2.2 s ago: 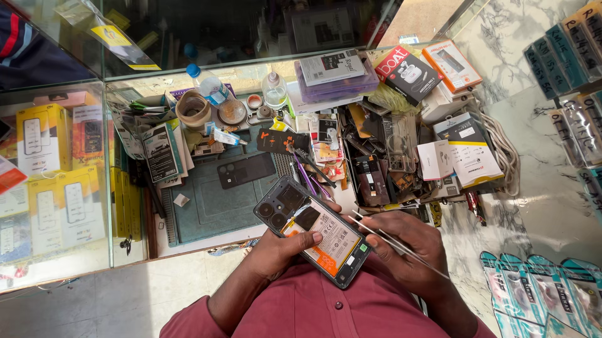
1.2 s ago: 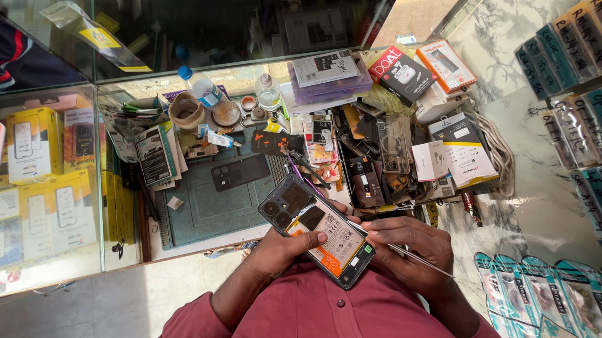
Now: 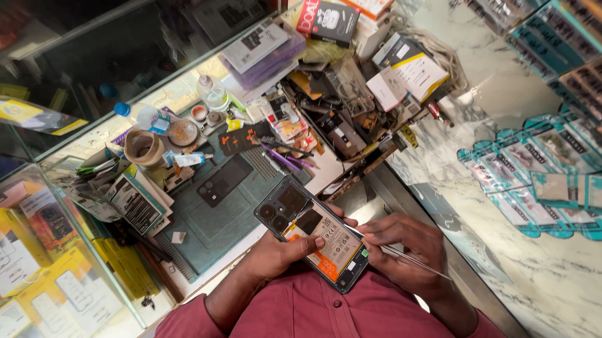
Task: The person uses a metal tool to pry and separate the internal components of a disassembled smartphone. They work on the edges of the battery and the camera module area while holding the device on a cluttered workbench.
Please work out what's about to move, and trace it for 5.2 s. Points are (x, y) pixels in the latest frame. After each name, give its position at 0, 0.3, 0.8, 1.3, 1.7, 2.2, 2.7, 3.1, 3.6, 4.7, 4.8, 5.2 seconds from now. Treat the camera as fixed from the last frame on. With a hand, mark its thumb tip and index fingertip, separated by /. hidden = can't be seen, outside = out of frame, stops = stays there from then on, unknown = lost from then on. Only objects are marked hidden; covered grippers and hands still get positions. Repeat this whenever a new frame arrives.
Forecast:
opened smartphone with exposed battery: (312, 234) (311, 246) (296, 229) (303, 226) (312, 228) (311, 254) (322, 270) (344, 260) (362, 259) (329, 283) (321, 292) outside
metal tweezers: (399, 253) (395, 266) hidden hidden hidden (409, 230) (413, 254) (436, 254) (444, 255) (408, 261) (398, 265) (352, 304)
left hand: (322, 240)/(337, 212) (322, 252)/(335, 223) (309, 235)/(313, 205) (319, 232)/(313, 203) (322, 234)/(316, 205) (323, 263)/(320, 219) (334, 276)/(332, 233) (355, 267)/(357, 228) (377, 266)/(379, 227) (343, 288)/(338, 249) (336, 298)/(329, 257) outside/(287, 311)
right hand: (365, 243)/(372, 236) (360, 255)/(364, 248) (365, 221)/(348, 202) (325, 262)/(323, 199) (338, 266)/(334, 205) (386, 239)/(380, 212) (386, 259)/(386, 245) (407, 252)/(411, 244) (415, 253)/(419, 245) (377, 262)/(380, 254) (370, 267)/(372, 258) (326, 311)/(327, 304)

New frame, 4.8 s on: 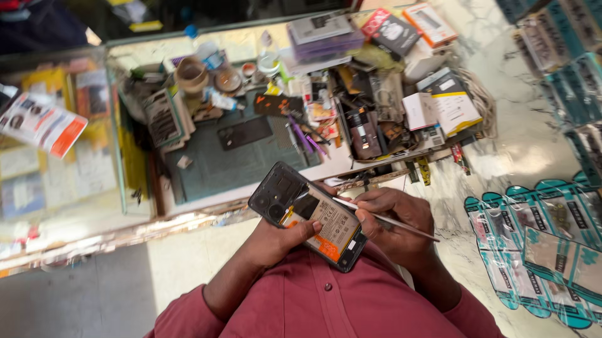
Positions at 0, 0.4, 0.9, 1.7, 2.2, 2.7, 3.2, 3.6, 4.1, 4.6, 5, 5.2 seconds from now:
opened smartphone with exposed battery: (309, 217) (256, 254) outside outside outside outside outside outside outside outside outside outside
metal tweezers: (388, 220) (333, 233) (207, 312) outside outside outside outside outside outside outside outside outside
left hand: (320, 224)/(328, 192) (270, 259)/(271, 220) outside outside outside outside outside outside outside outside outside outside
right hand: (361, 213)/(366, 205) (307, 232)/(310, 226) (185, 330)/(184, 322) outside outside outside outside outside outside outside outside outside

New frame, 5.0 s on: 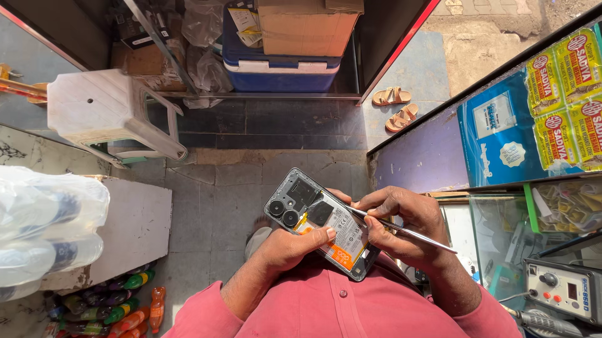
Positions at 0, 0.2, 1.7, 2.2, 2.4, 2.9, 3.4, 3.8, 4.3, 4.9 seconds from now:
opened smartphone with exposed battery: (323, 224) (327, 214) (333, 200) (325, 196) (325, 186) (316, 182) (308, 180) (307, 180) stops
metal tweezers: (403, 230) (396, 215) (397, 201) (388, 188) (449, 174) (600, 178) (581, 193) (570, 192) (536, 199) (533, 198)
black smartphone with cable attached: hidden hidden hidden (577, 172) (577, 172) (577, 172) (561, 190) (547, 183) (557, 184) (548, 181)
left hand: (335, 232)/(344, 198) (338, 222)/(349, 191) (340, 208)/(353, 186) (335, 204)/(346, 189) (334, 196)/(347, 164) (326, 188)/(335, 158) (319, 187)/(329, 157) stops
right hand: (368, 222)/(375, 218) (366, 208)/(369, 203) (368, 194)/(372, 189) (363, 182)/(369, 172) (469, 161)/(426, 157) (560, 188)/(601, 196) (530, 194)/(550, 203) (534, 180)/(562, 213) (511, 186)/(561, 206) (505, 182)/(559, 200)

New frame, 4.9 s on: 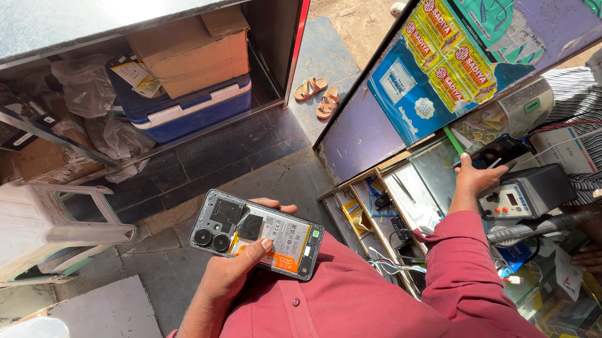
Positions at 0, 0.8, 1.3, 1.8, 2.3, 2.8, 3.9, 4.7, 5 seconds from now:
metal tweezers: (493, 164) (393, 172) (426, 146) (496, 165) (496, 171) (498, 167) (494, 167) (487, 166) (484, 166)
right hand: (463, 156)/(515, 160) (373, 152)/(357, 152) (423, 147)/(436, 137) (473, 147)/(503, 165) (470, 150)/(507, 168) (471, 145)/(508, 168) (472, 148)/(509, 167) (457, 152)/(502, 167) (455, 154)/(504, 167)

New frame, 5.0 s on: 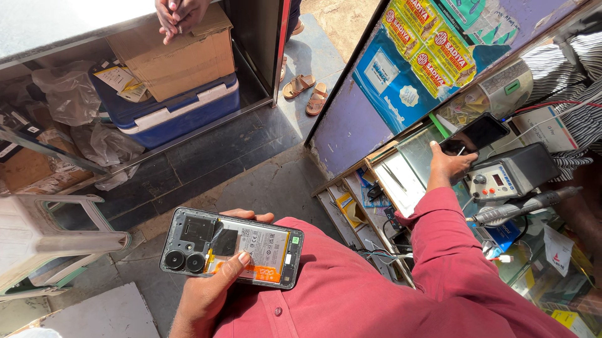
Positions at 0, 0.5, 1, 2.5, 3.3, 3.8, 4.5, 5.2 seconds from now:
opened smartphone with exposed battery: (232, 248) (229, 248) (226, 249) (231, 259) (212, 259) (203, 258) (277, 288) outside
metal tweezers: (460, 152) (456, 160) (458, 166) (461, 160) (311, 306) outside outside outside
left hand: (248, 253)/(248, 214) (246, 253)/(244, 216) (241, 251)/(240, 215) (244, 262)/(243, 223) (222, 266)/(232, 221) (210, 269)/(227, 224) (282, 309)/(309, 268) outside
right hand: (431, 142)/(478, 152) (431, 150)/(457, 160) (434, 153)/(460, 160) (449, 147)/(468, 138) (274, 276)/(253, 249) outside outside outside

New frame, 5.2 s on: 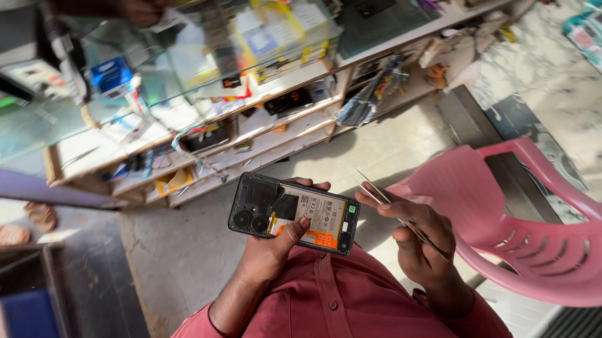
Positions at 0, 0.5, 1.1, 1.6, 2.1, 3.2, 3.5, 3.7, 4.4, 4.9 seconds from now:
opened smartphone with exposed battery: (293, 213) (384, 141) (443, 59) (465, 28) outside (409, 23) stops
metal tweezers: (403, 216) (470, 147) (497, 51) (499, 26) outside (417, 9) (423, 7) (420, 8) outside outside
left hand: (308, 219)/(306, 183) (396, 149)/(404, 124) (434, 83)/(434, 64) (372, 79)/(358, 80) (382, 69)/(369, 71) unknown
right hand: (400, 231)/(384, 205) (423, 172)/(452, 163) (453, 75)/(490, 56) (472, 48)/(496, 27) (460, 11)/outside (420, 32)/(417, 12) (419, 33)/(416, 9) (418, 35)/(415, 13) outside outside

